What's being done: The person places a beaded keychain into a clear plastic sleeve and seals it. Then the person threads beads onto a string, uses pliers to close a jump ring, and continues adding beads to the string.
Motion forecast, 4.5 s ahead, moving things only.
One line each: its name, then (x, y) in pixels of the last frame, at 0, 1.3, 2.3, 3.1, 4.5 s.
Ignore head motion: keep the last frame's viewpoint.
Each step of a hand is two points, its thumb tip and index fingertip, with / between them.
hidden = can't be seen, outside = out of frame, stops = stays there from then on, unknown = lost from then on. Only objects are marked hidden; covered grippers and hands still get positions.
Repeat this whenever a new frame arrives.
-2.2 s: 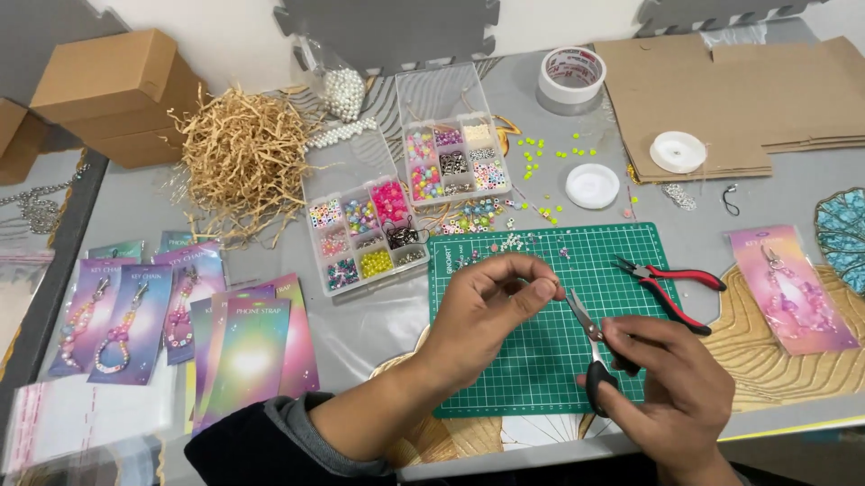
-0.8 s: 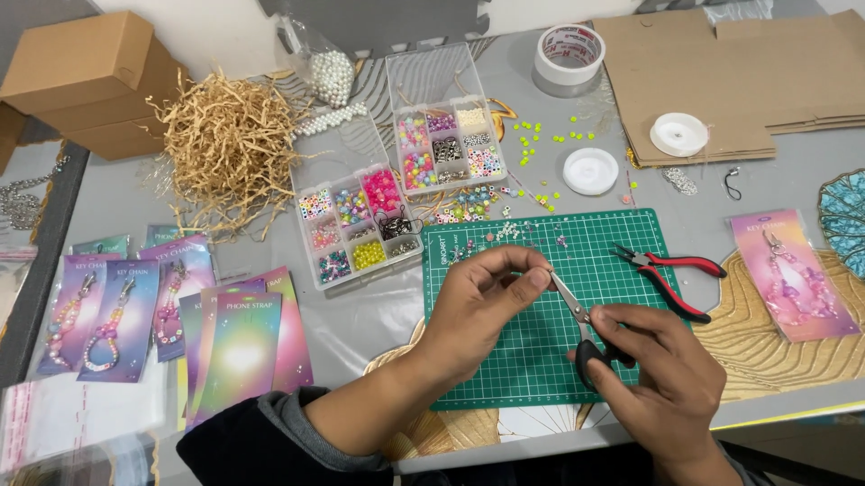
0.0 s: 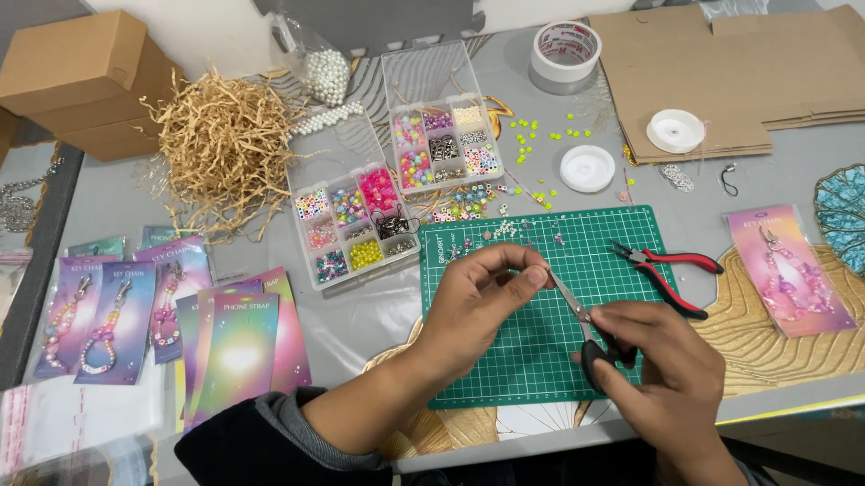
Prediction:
black-handled scissors: (587, 321) (618, 241) (625, 239) stops
clear string with a small bead: (547, 267) (525, 246) (545, 255) (533, 249) (534, 202)
left hand: (544, 275)/(547, 274) (523, 254)/(516, 234) (533, 269)/(521, 237) (521, 261)/(527, 235) (440, 216)/(438, 204)
right hand: (586, 350)/(597, 317) (623, 227)/(605, 214) (558, 243)/(555, 264) (548, 246)/(538, 252) (663, 201)/(645, 187)

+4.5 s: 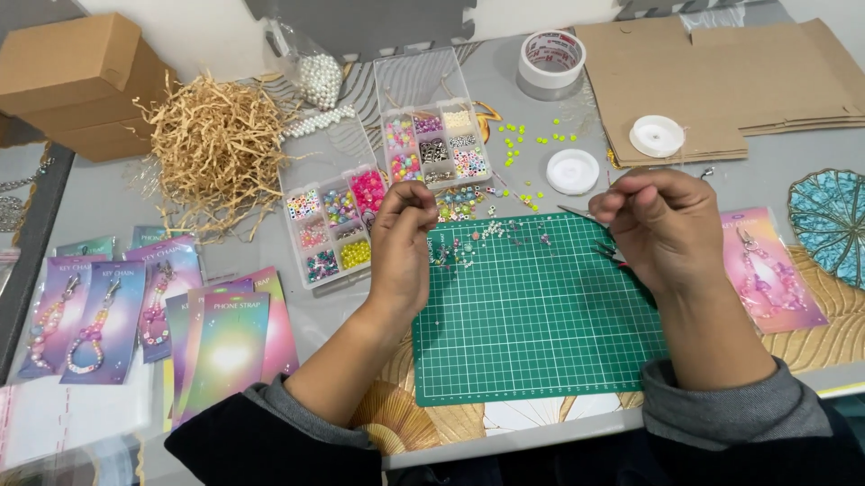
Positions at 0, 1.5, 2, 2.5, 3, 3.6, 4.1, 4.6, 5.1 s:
clear string with a small bead: (520, 200) (596, 216) (654, 212) (632, 226) (616, 233) (602, 239) (602, 242) stops
left hand: (430, 213)/(429, 201) (503, 279)/(516, 255) (479, 259)/(489, 250) (423, 332)/(434, 322) (435, 249)/(438, 257) (417, 239)/(434, 239) (400, 247)/(409, 260) (407, 245)/(405, 250) (408, 240)/(428, 241)
right hand: (642, 198)/(625, 185) (689, 175)/(689, 169) (663, 203)/(667, 200) (640, 222)/(639, 215) (621, 229)/(621, 222) (605, 236)/(607, 229) (604, 238)/(607, 232) (603, 241)/(605, 235) (599, 242)/(601, 237)

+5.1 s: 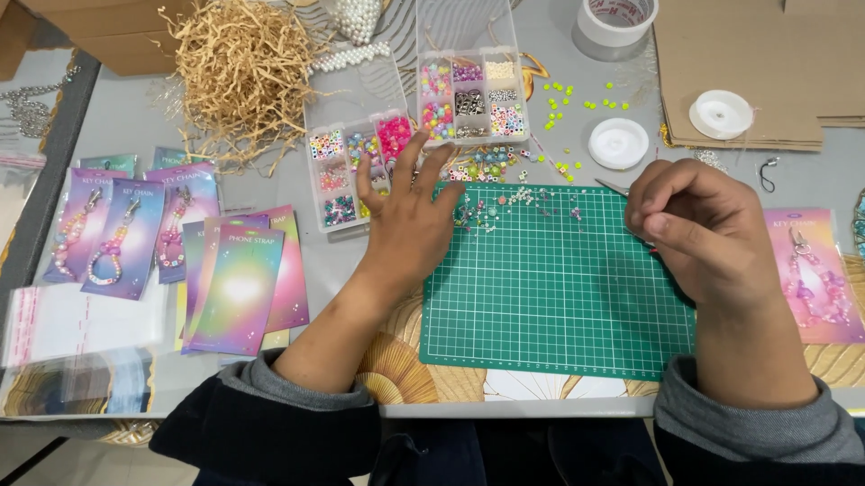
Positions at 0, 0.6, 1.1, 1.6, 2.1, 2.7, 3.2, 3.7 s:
clear string with a small bead: (643, 225) (613, 214) (594, 228) (577, 234) stops
left hand: (434, 196)/(455, 199) (496, 236)/(503, 210) (499, 240)/(565, 278) (501, 237)/(556, 263) (521, 299)/(557, 266) (515, 293)/(546, 259) (506, 295)/(539, 226) (504, 284)/(533, 246)
right hand: (647, 222)/(650, 217) (623, 206)/(622, 205) (631, 187)/(625, 193) (666, 153)/(660, 159) (677, 151)/(671, 152) (678, 152)/(673, 153) (665, 161)/(662, 163) (679, 169)/(673, 170)

